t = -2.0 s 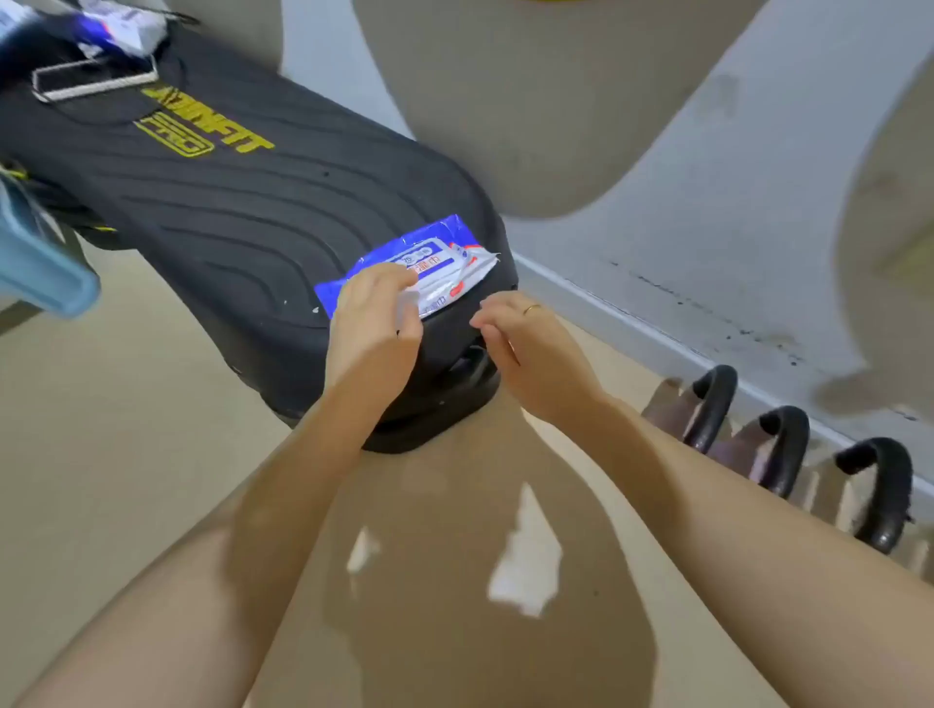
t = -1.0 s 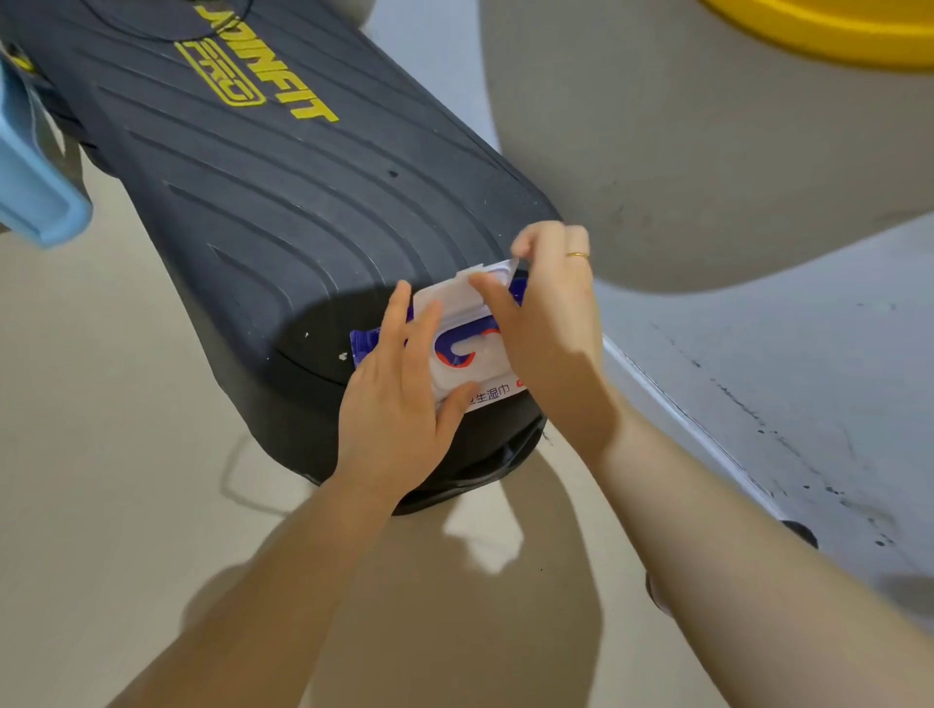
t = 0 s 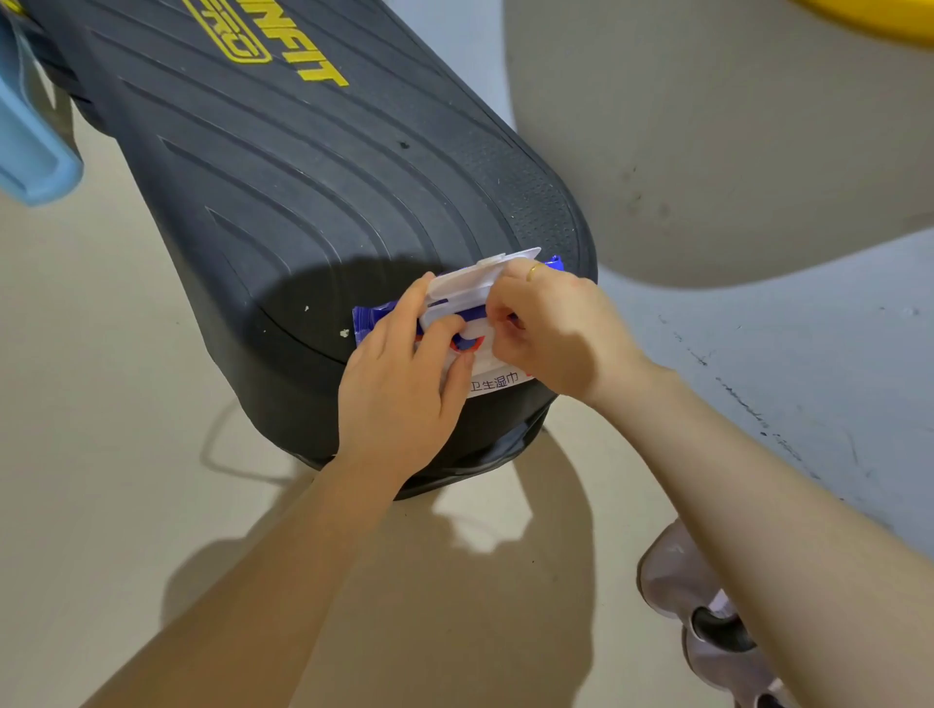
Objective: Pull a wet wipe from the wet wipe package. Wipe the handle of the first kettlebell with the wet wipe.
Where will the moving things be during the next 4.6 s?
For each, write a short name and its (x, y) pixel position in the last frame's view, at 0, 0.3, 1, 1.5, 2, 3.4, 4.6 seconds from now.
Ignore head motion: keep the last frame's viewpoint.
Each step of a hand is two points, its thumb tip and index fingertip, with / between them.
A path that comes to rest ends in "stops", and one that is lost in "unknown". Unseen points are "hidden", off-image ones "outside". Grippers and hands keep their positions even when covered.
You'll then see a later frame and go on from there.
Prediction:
blue and white wet wipe package: (460, 327) (463, 326) (463, 327) (476, 326) (642, 378) stops
white wet wipe: hidden hidden (490, 325) (625, 374) (739, 523) (828, 659) (804, 542)
left hand: (460, 345)/(448, 330) (463, 346)/(452, 328) (468, 345)/(466, 329) (465, 364)/(462, 336) (799, 571)/(736, 516) (784, 580)/(776, 569) (774, 635)/(734, 624)
right hand: (496, 312)/(500, 314) (485, 324)/(479, 312) (506, 303)/(513, 318) (628, 320)/(620, 322) (727, 513)/(724, 520) (896, 657)/(859, 635) (771, 631)/(741, 599)

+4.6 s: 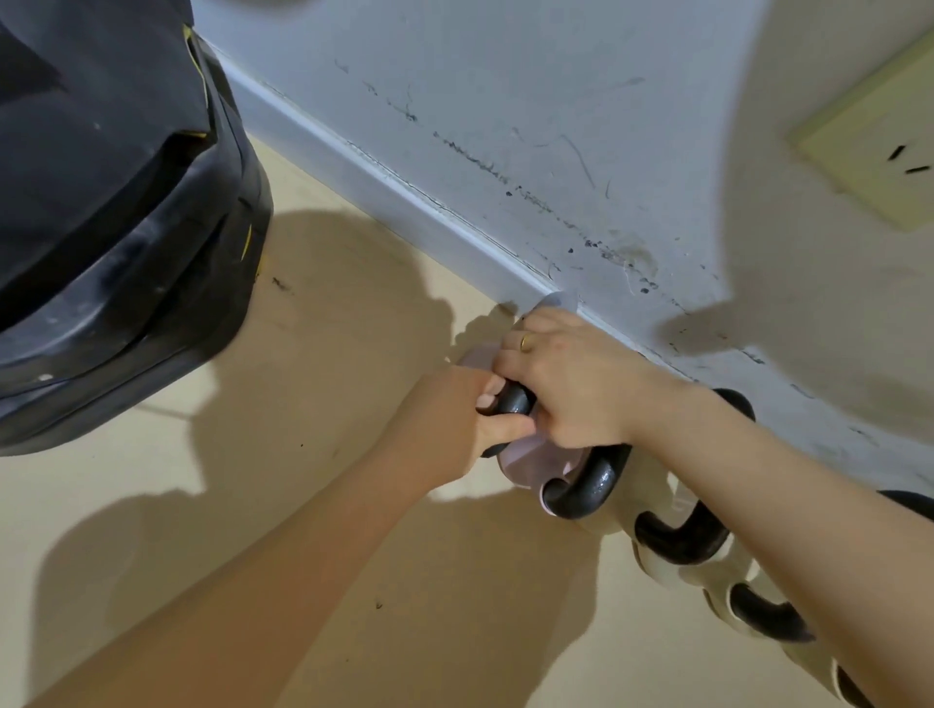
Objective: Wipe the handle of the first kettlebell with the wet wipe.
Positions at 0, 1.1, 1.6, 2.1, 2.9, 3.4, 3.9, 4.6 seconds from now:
white wet wipe: (556, 305) (540, 305) (558, 316) (579, 328) (527, 335) (542, 327) (529, 351) (489, 443)
left hand: (532, 420)/(494, 426) (530, 418)/(496, 432) (528, 415)/(508, 422) (527, 416)/(510, 428) (525, 420)/(486, 436) (526, 416)/(511, 429) (484, 393)/(520, 385) (447, 360)/(520, 395)
right hand: (533, 417)/(510, 395) (616, 277)/(545, 298) (620, 304)/(555, 314) (594, 293)/(561, 311) (553, 333)/(547, 339) (559, 305)/(535, 319) (545, 336)/(516, 349) (490, 430)/(488, 395)

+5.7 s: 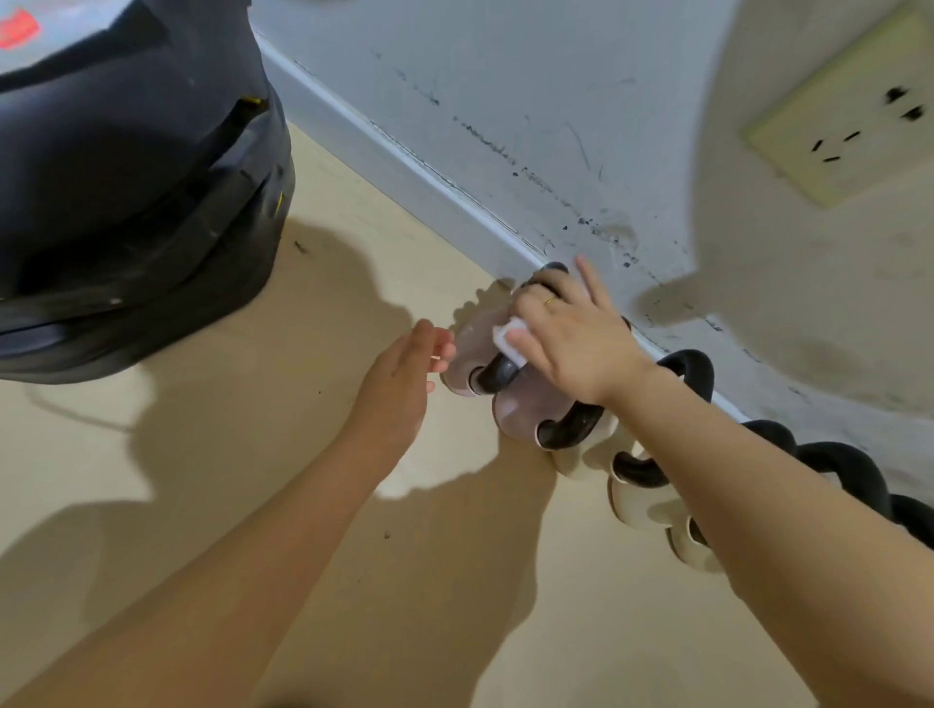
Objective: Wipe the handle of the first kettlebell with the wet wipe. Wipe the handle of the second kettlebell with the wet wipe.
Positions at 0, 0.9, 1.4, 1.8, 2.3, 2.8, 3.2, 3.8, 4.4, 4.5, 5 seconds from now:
white wet wipe: (509, 340) (528, 297) (536, 277) (544, 308) (556, 357) (571, 421) (668, 435) (675, 373) (604, 408) (596, 413) hidden
left hand: (421, 320)/(459, 338) (524, 376)/(506, 363) (526, 373)/(504, 373) (519, 374)/(494, 364) (417, 418)/(421, 384) (494, 376)/(524, 378) (599, 404)/(589, 380) (595, 404)/(584, 406) (571, 437)/(580, 423) (569, 438)/(577, 426) (576, 470)/(579, 439)
right hand: (510, 327)/(532, 322) (518, 316)/(518, 321) (534, 312)/(519, 293) (524, 339)/(514, 332) (495, 392)/(474, 370) (552, 419)/(538, 419) (675, 414)/(659, 430) (665, 369)/(669, 394) (612, 379)/(609, 382) (594, 389)/(581, 395) (620, 341)/(603, 321)

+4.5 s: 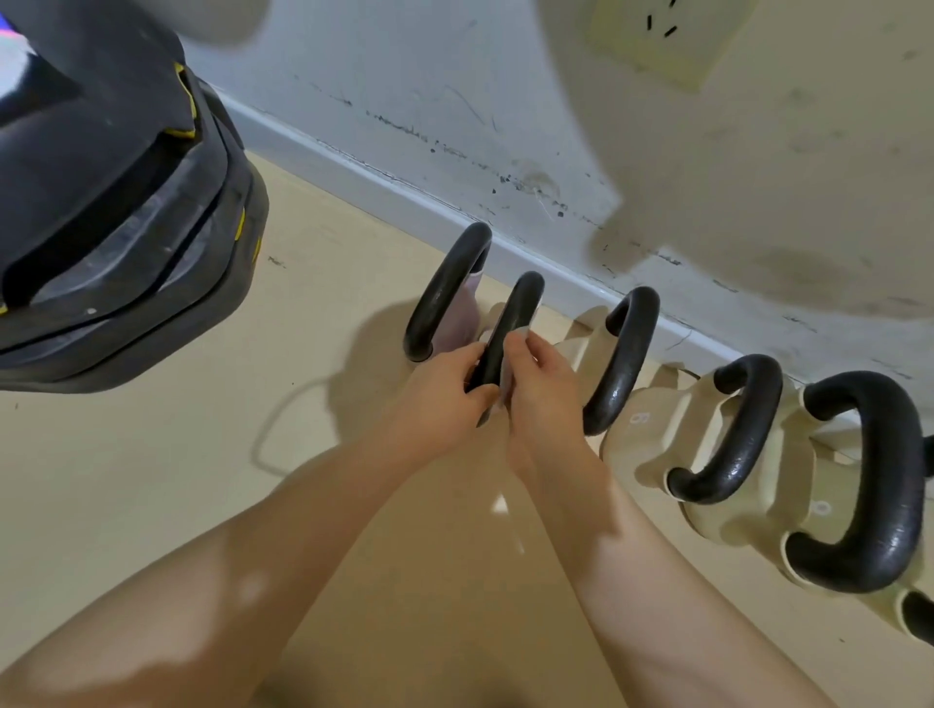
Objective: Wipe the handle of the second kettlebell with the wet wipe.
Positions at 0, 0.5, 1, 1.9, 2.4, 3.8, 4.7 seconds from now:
white wet wipe: (512, 358) hidden hidden (503, 319) hidden (491, 397) (542, 310)
left hand: (492, 387)/(505, 376) (495, 416)/(507, 389) (463, 423)/(478, 384) (482, 378)/(488, 349) (455, 348)/(468, 347) (488, 337)/(508, 370) (524, 367)/(521, 359)
right hand: (510, 334)/(490, 340) (526, 281)/(520, 268) (444, 350)/(476, 365) (505, 382)/(519, 371) (501, 385)/(507, 384) (494, 372)/(495, 368) (533, 274)/(536, 274)

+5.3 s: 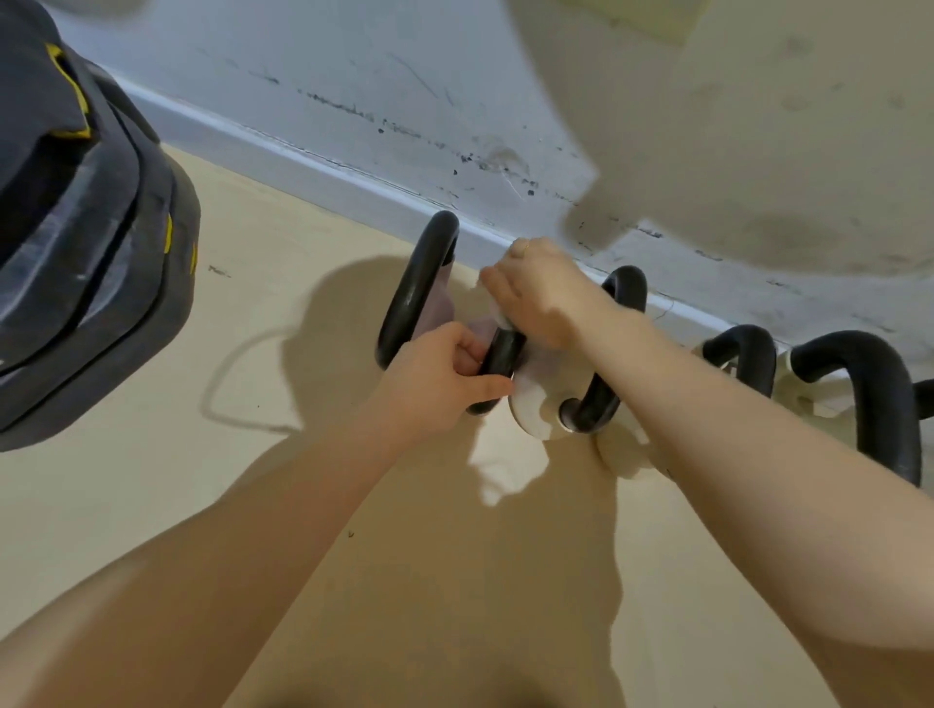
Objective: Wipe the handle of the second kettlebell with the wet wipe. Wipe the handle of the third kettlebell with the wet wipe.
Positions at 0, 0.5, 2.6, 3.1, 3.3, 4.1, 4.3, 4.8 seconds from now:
white wet wipe: (499, 311) hidden (545, 438) (684, 375) (661, 338) (633, 295) (631, 295) (600, 309)
left hand: (509, 385)/(487, 361) (443, 388)/(431, 326) (510, 355)/(517, 326) (642, 360)/(618, 343) (634, 363)/(628, 362) (620, 416)/(617, 377) (614, 404)/(609, 361) (615, 379)/(612, 366)
right hand: (491, 263)/(500, 305) (476, 399)/(482, 394) (544, 427)/(535, 426) (709, 356)/(673, 351) (681, 347)/(618, 355) (661, 301)/(602, 300) (687, 263)/(609, 285) (586, 267)/(619, 323)

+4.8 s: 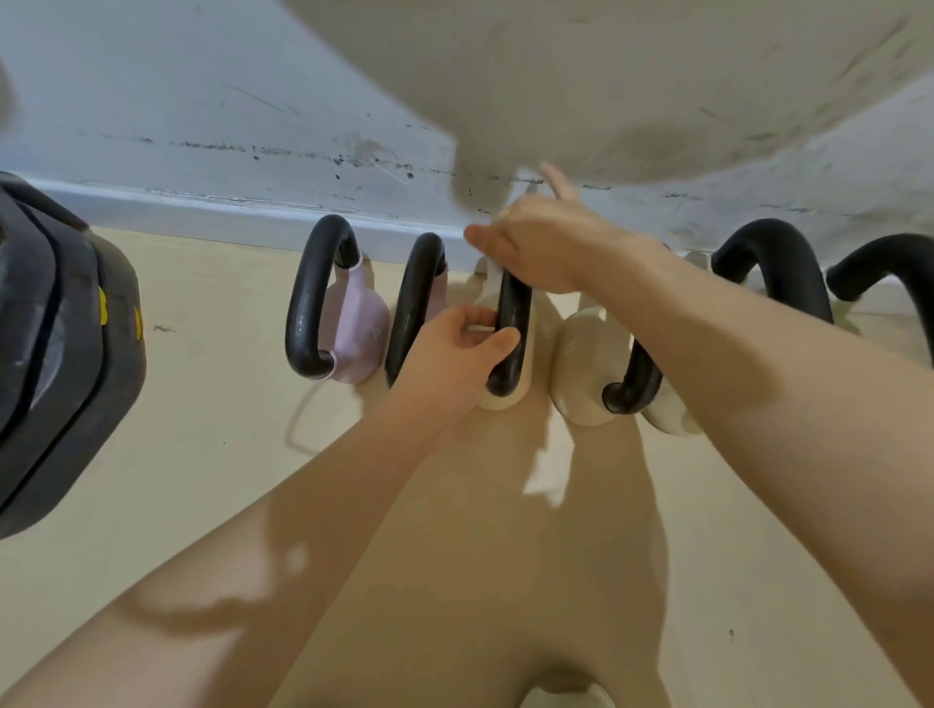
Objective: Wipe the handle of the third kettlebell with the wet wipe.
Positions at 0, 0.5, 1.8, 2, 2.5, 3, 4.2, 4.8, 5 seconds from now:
white wet wipe: (489, 267) (475, 339) (509, 251) (514, 269) (512, 326) (520, 365) (513, 266) hidden hidden
left hand: (513, 329)/(510, 318) (423, 335)/(445, 317) (511, 335)/(506, 298) (507, 334)/(518, 316) (485, 324)/(492, 312) (488, 332)/(521, 347) (430, 320)/(466, 334) (490, 332)/(515, 347) (490, 332)/(518, 352)
right hand: (460, 231)/(513, 275) (484, 427)/(528, 393) (536, 226)/(516, 231) (531, 291)/(517, 282) (496, 353)/(498, 346) (489, 380)/(508, 399) (483, 361)/(507, 348) (487, 373)/(480, 342) (481, 369)/(484, 334)

